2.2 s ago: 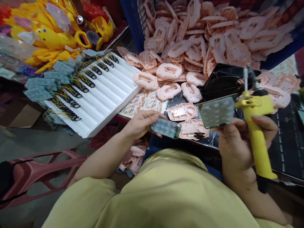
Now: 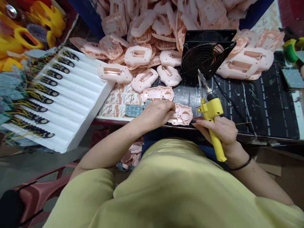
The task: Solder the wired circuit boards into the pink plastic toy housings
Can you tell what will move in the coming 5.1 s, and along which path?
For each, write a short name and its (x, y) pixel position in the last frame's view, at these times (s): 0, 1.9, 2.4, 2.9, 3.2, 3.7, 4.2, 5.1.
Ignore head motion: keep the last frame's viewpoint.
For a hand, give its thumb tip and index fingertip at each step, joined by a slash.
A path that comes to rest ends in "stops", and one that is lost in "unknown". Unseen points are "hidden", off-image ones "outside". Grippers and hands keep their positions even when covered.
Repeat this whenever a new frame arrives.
yellow soldering gun: (212, 119) (232, 135) (228, 141) (219, 146) (214, 149) (214, 150) (225, 151) (231, 144)
left hand: (170, 110)/(172, 112) (175, 113)/(171, 115) (174, 115)/(171, 118) stops
right hand: (194, 124)/(195, 123) (223, 137)/(245, 120) (219, 142)/(226, 140) unknown

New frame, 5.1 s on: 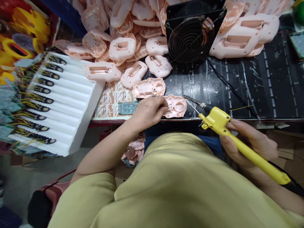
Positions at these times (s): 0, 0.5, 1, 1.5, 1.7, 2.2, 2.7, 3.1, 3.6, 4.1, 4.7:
yellow soldering gun: (227, 132) (223, 112) (197, 73) (189, 77) (189, 78) (192, 77) (190, 81) (191, 84) (193, 86) (196, 87) (195, 88)
pink plastic toy housing: (172, 106) (173, 106) (167, 94) (167, 97) (167, 97) (169, 97) (169, 99) (171, 99) stops
left hand: (165, 108)/(165, 109) (168, 115)/(172, 101) (166, 92)/(157, 100) (167, 93)/(169, 96) (167, 93)/(169, 95) (169, 95)/(170, 95) (169, 99)/(173, 86) (172, 100)/(173, 90) (175, 103)/(174, 94) (175, 106)/(172, 96) (173, 107)/(173, 96)
right hand: (218, 137)/(230, 122) (205, 123)/(205, 118) (180, 96)/(180, 85) (177, 96)/(175, 88) (178, 96)/(176, 90) (179, 96)/(178, 88) (178, 100)/(176, 92) (178, 102)/(176, 95) (178, 104)/(178, 96) (178, 107)/(180, 96) (177, 108)/(179, 97)

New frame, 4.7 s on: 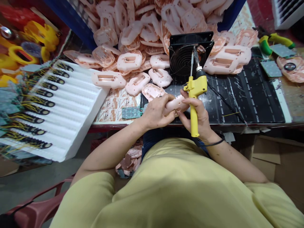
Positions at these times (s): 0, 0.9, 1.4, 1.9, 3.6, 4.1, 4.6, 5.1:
yellow soldering gun: (194, 96) (220, 119) (241, 126) (235, 131) hidden (194, 107) (187, 108) (200, 95)
pink plastic toy housing: (175, 104) (178, 116) (178, 116) (178, 117) (174, 107) (175, 108) (173, 111) (176, 110)
left hand: (174, 112)/(174, 103) (172, 119)/(174, 120) (172, 120)/(176, 120) (172, 120)/(175, 121) (174, 96)/(177, 97) (175, 97)/(178, 97) stops
right hand: (178, 112)/(181, 103) (210, 134)/(210, 120) (248, 145)/(244, 113) (229, 133)/(238, 114) unknown

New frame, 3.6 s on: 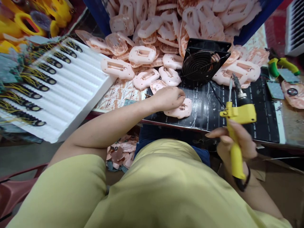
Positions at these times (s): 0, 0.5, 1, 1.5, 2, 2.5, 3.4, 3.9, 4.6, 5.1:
yellow soldering gun: hidden (198, 112) (191, 112) (207, 102) (205, 101) (208, 100) (203, 115) (204, 116) (201, 118) (233, 133)
pink plastic toy housing: (179, 108) (180, 110) (177, 112) (180, 112) (182, 112) (187, 110) (183, 113) (178, 113) stops
left hand: (181, 97)/(183, 99) (182, 98)/(184, 99) (181, 99)/(182, 101) (182, 100)/(184, 99) (184, 105)/(184, 102) (189, 108)/(187, 105) (178, 119)/(184, 113) (173, 124)/(177, 117) (169, 115)/(169, 117) (172, 116)/(169, 117)

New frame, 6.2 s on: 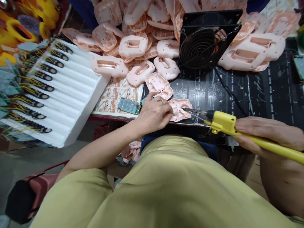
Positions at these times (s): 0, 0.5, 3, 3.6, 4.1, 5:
yellow soldering gun: (237, 132) hidden (237, 102) (191, 91) (238, 101) (232, 108)
green wired circuit board: (129, 106) (129, 106) (131, 82) (135, 74) (135, 74) hidden
pink plastic toy housing: (159, 85) (159, 85) (174, 90) (174, 89) (178, 94) (178, 94)
left hand: (172, 113)/(169, 116) (172, 112)/(170, 111) (163, 89)/(164, 91) (167, 89)/(167, 92) (170, 91)/(170, 92) (171, 91)/(171, 93)

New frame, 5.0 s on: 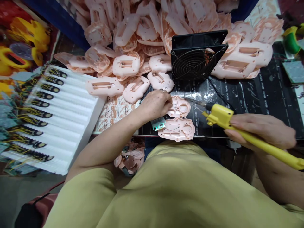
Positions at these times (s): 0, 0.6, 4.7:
yellow soldering gun: (230, 126) (228, 127) (230, 114)
left hand: (168, 105)/(168, 106) (166, 103)/(166, 97) (165, 106)/(164, 89)

